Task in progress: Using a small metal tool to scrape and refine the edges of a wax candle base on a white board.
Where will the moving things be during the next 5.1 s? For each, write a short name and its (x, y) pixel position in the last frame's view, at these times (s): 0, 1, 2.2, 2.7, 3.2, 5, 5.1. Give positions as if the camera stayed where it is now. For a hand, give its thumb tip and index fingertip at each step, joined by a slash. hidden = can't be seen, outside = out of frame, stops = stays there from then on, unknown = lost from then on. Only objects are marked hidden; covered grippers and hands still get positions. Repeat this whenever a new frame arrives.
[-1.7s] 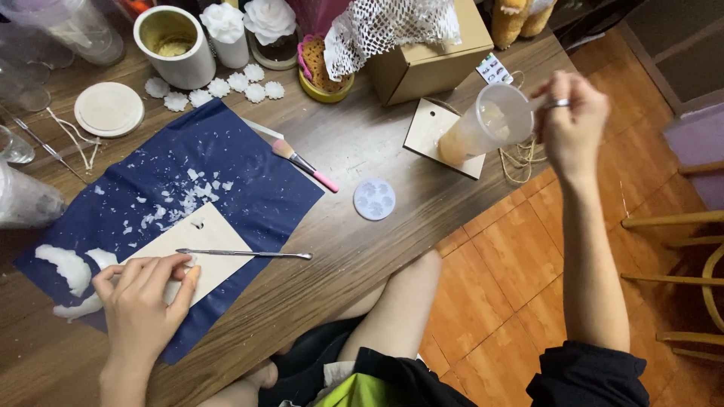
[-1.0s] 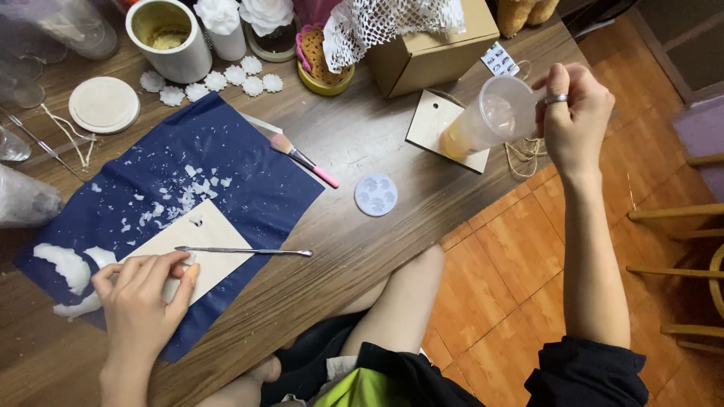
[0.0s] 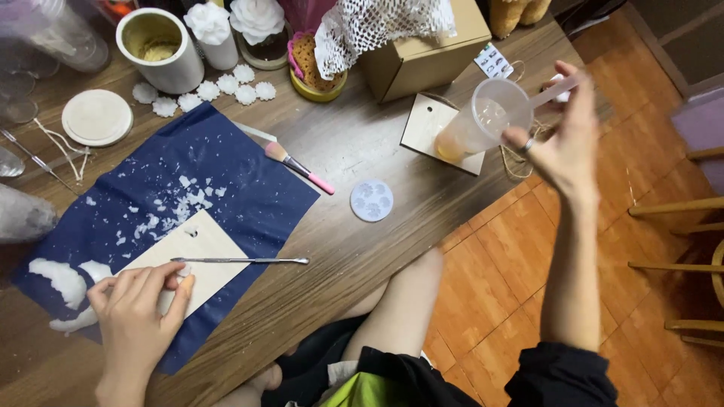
clear plastic drink cup: (483, 121) (455, 150) (411, 340) (421, 319) (429, 312) (500, 160) (492, 124)
translucent drinking straw: (545, 95) (513, 117) hidden (436, 359) (450, 341) (567, 163) (542, 127)
right hand: (508, 130)/(555, 66) (442, 174)/(523, 90) (443, 275)/(478, 357) (406, 371)/(427, 357) (403, 359)/(480, 354) (487, 183)/(551, 143) (480, 136)/(543, 105)

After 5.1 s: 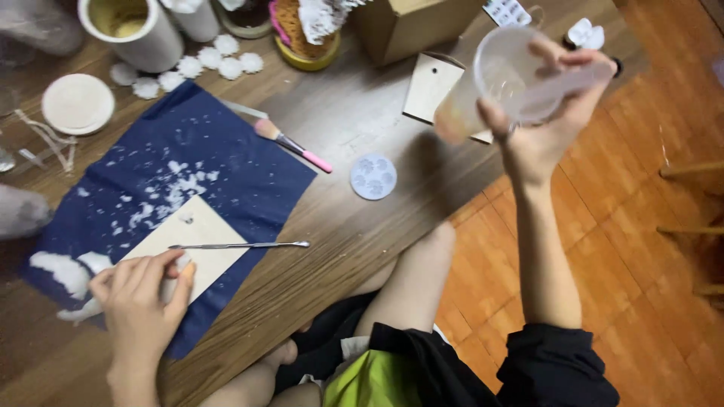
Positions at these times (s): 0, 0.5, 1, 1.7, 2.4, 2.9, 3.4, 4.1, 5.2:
clear plastic drink cup: (500, 86) (505, 71) stops
translucent drinking straw: (557, 88) (453, 48) (453, 48) (453, 48) (453, 48) (453, 48) (453, 48) (453, 48) hidden
thin metal sculpting tool: (240, 245) (240, 245) (240, 245) (240, 245) (240, 245) (240, 245) (240, 245) (240, 245) (214, 236)
small white wax piece: (182, 260) (182, 261) (181, 263) (184, 263) (185, 260) (189, 262) (190, 261) (185, 258) (134, 268)
left hand: (189, 265)/(184, 256) (190, 266)/(183, 259) (188, 271)/(183, 260) (188, 278)/(185, 261) (197, 268)/(189, 254) (193, 269)/(185, 255) (196, 266)/(185, 255) (191, 270)/(182, 256) (144, 273)/(126, 265)
right hand: (485, 102)/(563, 58) (496, 87)/(587, 42) (313, 226)/(315, 188) (444, 214)/(455, 178) (411, 361)/(369, 346) (446, 322)/(412, 307) (494, 269)/(512, 275) (350, 306)/(339, 319) (207, 246)/(205, 238)

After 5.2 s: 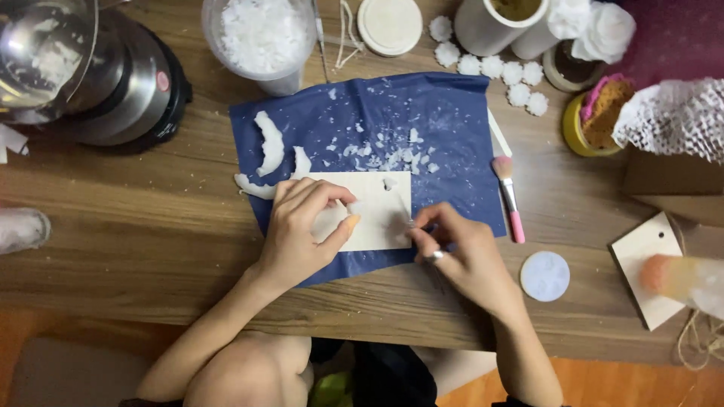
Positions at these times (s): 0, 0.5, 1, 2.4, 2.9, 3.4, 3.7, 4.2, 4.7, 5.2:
thin metal sculpting tool: (416, 230) (414, 233) (425, 235) (444, 252) (440, 260) (422, 281) (423, 277) (434, 256) (419, 268) (428, 253)
left hand: (352, 216)/(355, 204) (349, 218)/(358, 188) (359, 222)/(367, 202) (360, 216)/(362, 218) (366, 214)/(356, 220) (365, 217)/(357, 221) (361, 215)/(351, 221) (355, 208)/(345, 220) (352, 210)/(344, 224) (354, 216)/(353, 221)
right hand: (413, 237)/(413, 227) (399, 231)/(395, 223) (399, 224)/(395, 224) (408, 237)/(404, 238) (402, 227)/(403, 233) (380, 228)/(397, 232) (390, 226)/(398, 235) (388, 230)/(394, 228) (381, 228)/(388, 220) (393, 232)/(392, 219)

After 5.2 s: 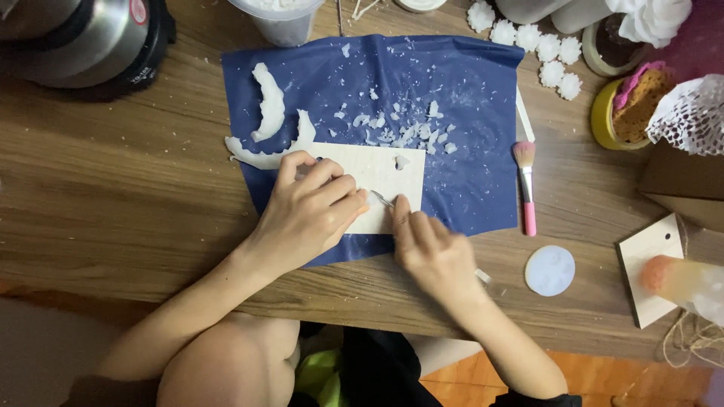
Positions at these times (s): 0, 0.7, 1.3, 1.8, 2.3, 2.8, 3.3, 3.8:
thin metal sculpting tool: (436, 241) (448, 239) (465, 248) (483, 257) (476, 259) (467, 260) (441, 251) (432, 258)
left hand: (362, 196)/(361, 202) (365, 190)/(360, 201) (371, 215)/(370, 205) (371, 226)/(352, 239) (362, 209)/(355, 217) (371, 218)/(373, 226) stops
right hand: (403, 216)/(403, 203) (412, 232)/(410, 217) (406, 238)/(418, 239) (420, 260)/(430, 248) (414, 280)/(431, 267) (401, 285)/(424, 265) (380, 299)/(392, 264) (382, 272)/(397, 262)

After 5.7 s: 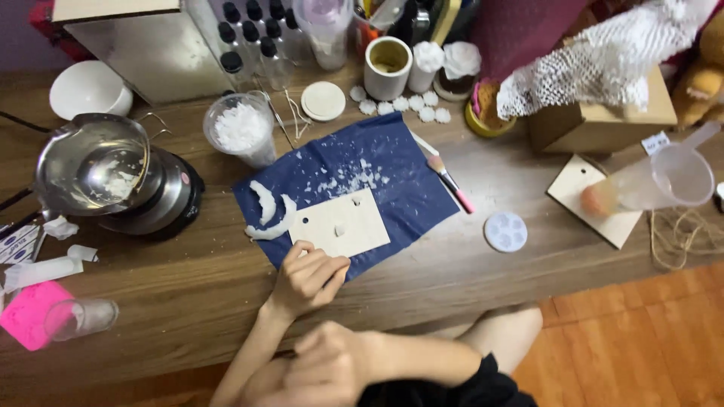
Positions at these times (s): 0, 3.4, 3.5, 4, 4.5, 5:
small white wax piece: (339, 231) hidden hidden (347, 208) (347, 221) (353, 225)
left hand: (345, 261)/(344, 263) (340, 231)/(334, 230) (341, 221)/(333, 224) (339, 210)/(333, 196) (341, 216)/(346, 210) (351, 221)/(353, 209)
right hand: (297, 396)/(282, 395) (548, 211)/(537, 259) (407, 194)/(400, 174) (381, 222)/(373, 206) (367, 223)/(358, 199) (363, 231)/(359, 237)

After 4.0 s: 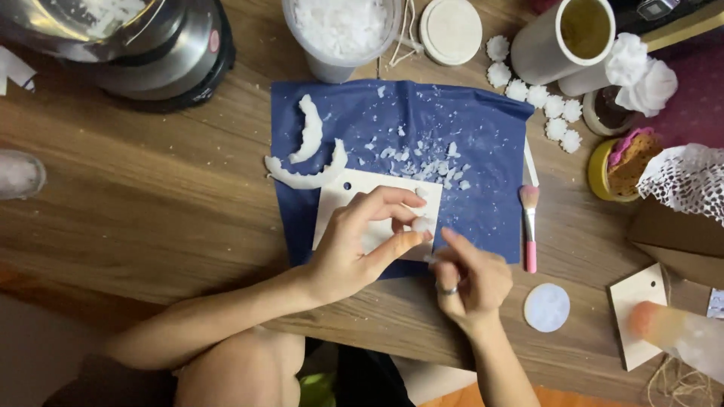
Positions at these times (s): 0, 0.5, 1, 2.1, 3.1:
thin metal sculpting tool: (441, 266) (451, 265) (451, 272) (448, 271) (471, 271)
small white wax piece: (422, 225) (414, 239) (420, 249) (402, 248) (412, 247)
left hand: (421, 236)/(420, 208) (418, 243)/(425, 234) (426, 256)/(438, 241) (426, 253)/(422, 250) (417, 239)/(420, 243)
right hand: (450, 261)/(448, 230) (440, 263)/(438, 216) (425, 264)/(414, 266) (424, 257)/(415, 252) (438, 253)/(423, 245)

